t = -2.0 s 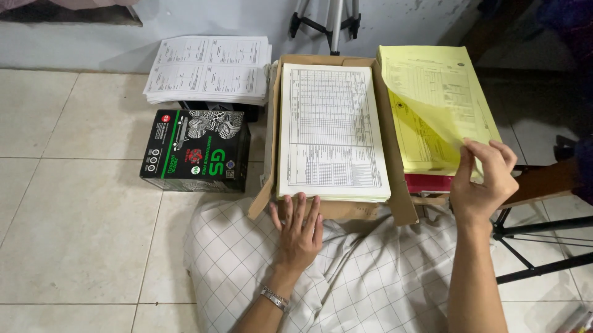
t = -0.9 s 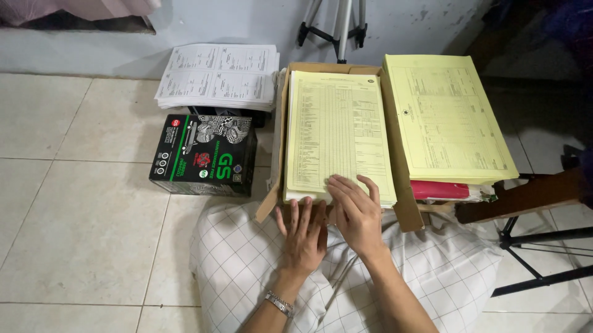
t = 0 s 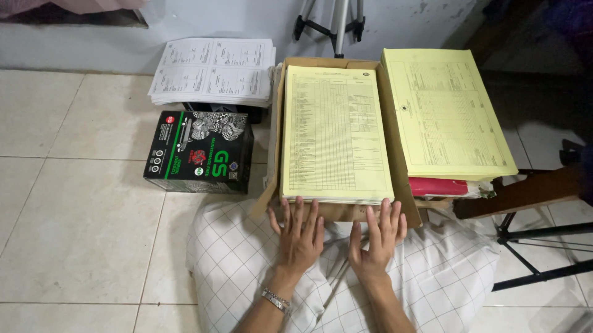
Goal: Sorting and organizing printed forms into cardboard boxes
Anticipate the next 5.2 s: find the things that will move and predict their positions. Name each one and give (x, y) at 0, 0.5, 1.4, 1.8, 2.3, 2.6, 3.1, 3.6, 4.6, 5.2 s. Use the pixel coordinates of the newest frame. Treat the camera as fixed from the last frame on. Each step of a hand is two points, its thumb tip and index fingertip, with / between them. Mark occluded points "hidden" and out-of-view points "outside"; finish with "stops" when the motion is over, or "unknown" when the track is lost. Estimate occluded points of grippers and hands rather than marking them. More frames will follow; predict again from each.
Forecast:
white four-panel form: (213, 68) (213, 68) (215, 63) (216, 63) (207, 69) (214, 57) (280, 38) (344, 137) (337, 129) (337, 129)
left hand: (326, 218)/(315, 201) (318, 230)/(307, 225) (244, 98)/(254, 90) (253, 84)/(254, 78) (233, 79)/(237, 67) (215, 57)/(218, 59) (274, 74)/(282, 73) (307, 193)/(316, 187) (335, 219)/(322, 195) (323, 212)/(309, 194)
right hand: (357, 223)/(368, 207) (351, 219)/(362, 201) (352, 219)/(362, 200) (353, 218)/(365, 200) (353, 219)/(366, 201) (354, 219)/(367, 199) (356, 221)/(369, 204) (361, 222)/(392, 211) (353, 220)/(368, 198) (459, 186)/(466, 160)

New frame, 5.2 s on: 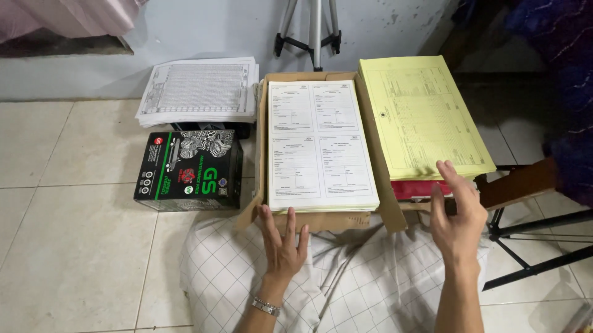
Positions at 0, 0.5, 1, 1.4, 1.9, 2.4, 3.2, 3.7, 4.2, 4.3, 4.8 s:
yellow form with black emblem: (422, 114) (422, 115) (416, 114) (423, 115) (325, 140) (315, 141) (317, 139) stops
left hand: (308, 225)/(292, 208) (306, 225)/(290, 206) (302, 223)/(286, 204) (302, 223)/(288, 205) (300, 222)/(290, 205) (300, 222)/(290, 204) (300, 222)/(290, 204) (300, 222)/(285, 206) (296, 221)/(288, 204) (296, 221)/(288, 204) (239, 212)/(226, 190)
right hand: (436, 191)/(440, 165) (442, 178)/(435, 164) (459, 173)/(456, 164) (441, 166)/(425, 171) (321, 206)/(310, 204) (316, 203)/(304, 200) (314, 201)/(307, 196) (339, 227)/(359, 211) (332, 222)/(354, 203) (331, 221)/(352, 202) (329, 221)/(346, 202)

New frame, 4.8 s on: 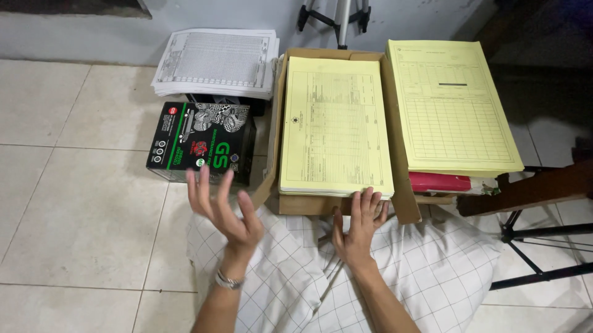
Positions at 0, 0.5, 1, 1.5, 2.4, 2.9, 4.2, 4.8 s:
white dense grid form: (216, 59) (212, 60) (208, 58) (209, 60) (316, 81) (341, 123) (333, 122) (333, 122)
left hand: (244, 191)/(232, 168) (244, 100)/(254, 84) (242, 85)/(248, 77) (250, 83)/(245, 83) (299, 136)/(308, 136) (291, 181)/(299, 172) (321, 213)/(315, 191) (319, 211)/(321, 193)
right hand: (336, 208)/(356, 190) (336, 209)/(354, 190) (337, 213)/(354, 191) (337, 213)/(354, 192) (338, 212)/(356, 193) (345, 211)/(366, 197) (353, 212)/(369, 197) (441, 167)/(434, 156)

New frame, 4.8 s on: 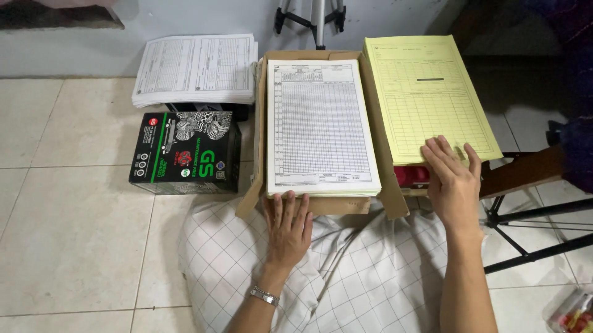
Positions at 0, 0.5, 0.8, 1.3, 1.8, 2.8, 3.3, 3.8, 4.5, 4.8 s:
yellow form with dark bar: (428, 97) (429, 96) (425, 113) (331, 124) (319, 120) stops
left hand: (311, 211)/(312, 193) (313, 212)/(307, 193) (307, 211)/(310, 193) (309, 212)/(310, 194) (309, 213)/(311, 195) (306, 208)/(300, 189) (303, 224)/(304, 203) (312, 220)/(307, 198) (297, 214)/(307, 188) (261, 124)/(265, 111)
right hand: (427, 159)/(419, 148) (440, 155)/(432, 152) (410, 150)/(395, 150) (317, 184)/(306, 179) (303, 177)/(295, 174) (351, 202)/(364, 182) (364, 221)/(362, 199) (360, 221)/(350, 194) (356, 211)/(351, 184) (349, 207)/(355, 182)

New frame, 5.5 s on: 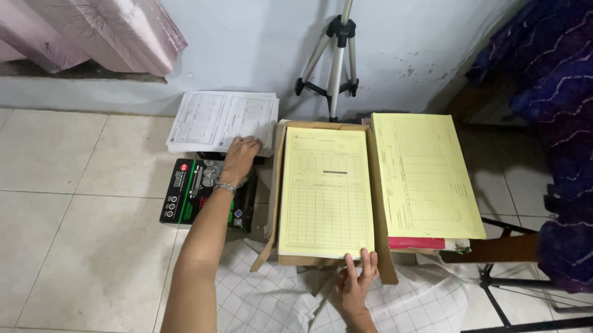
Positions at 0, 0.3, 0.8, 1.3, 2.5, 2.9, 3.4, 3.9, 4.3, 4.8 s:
white two-table form: (224, 119) (217, 118) (214, 118) (219, 112) (327, 192) stops
left hand: (250, 150)/(261, 144) (248, 139)/(253, 136) (242, 140)/(243, 137) (226, 120)/(226, 116) (302, 258)/(296, 232) (298, 253)/(293, 228) (308, 255)/(311, 239) (339, 270)/(353, 257) (339, 262)/(353, 253) (339, 262)/(354, 253)
right hand: (348, 271)/(347, 254) (348, 267)/(347, 252) (353, 280)/(353, 264) (347, 276)/(351, 248) (354, 280)/(377, 254) (359, 262)/(373, 246) (361, 256)/(369, 242) (418, 258)/(423, 238) (437, 239)/(431, 226) (443, 228)/(438, 227)

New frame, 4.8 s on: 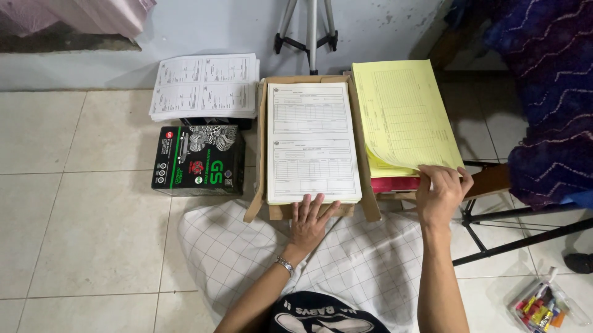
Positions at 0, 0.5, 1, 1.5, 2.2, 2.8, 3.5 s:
yellow ruled ledger form: (404, 115) (405, 116) (403, 112) (320, 139) (311, 139) (310, 140) (307, 143)
left hand: (327, 211)/(340, 202) (326, 212)/(339, 202) (324, 211)/(338, 202) (325, 213)/(335, 204) (322, 215)/(333, 206) (321, 218)/(334, 206) (278, 215)/(260, 197)
right hand: (423, 171)/(418, 170) (419, 173)/(422, 162) (421, 152)/(414, 147) (327, 190)/(316, 185) (317, 191)/(308, 186) (312, 194)/(307, 183) (351, 209)/(354, 199)

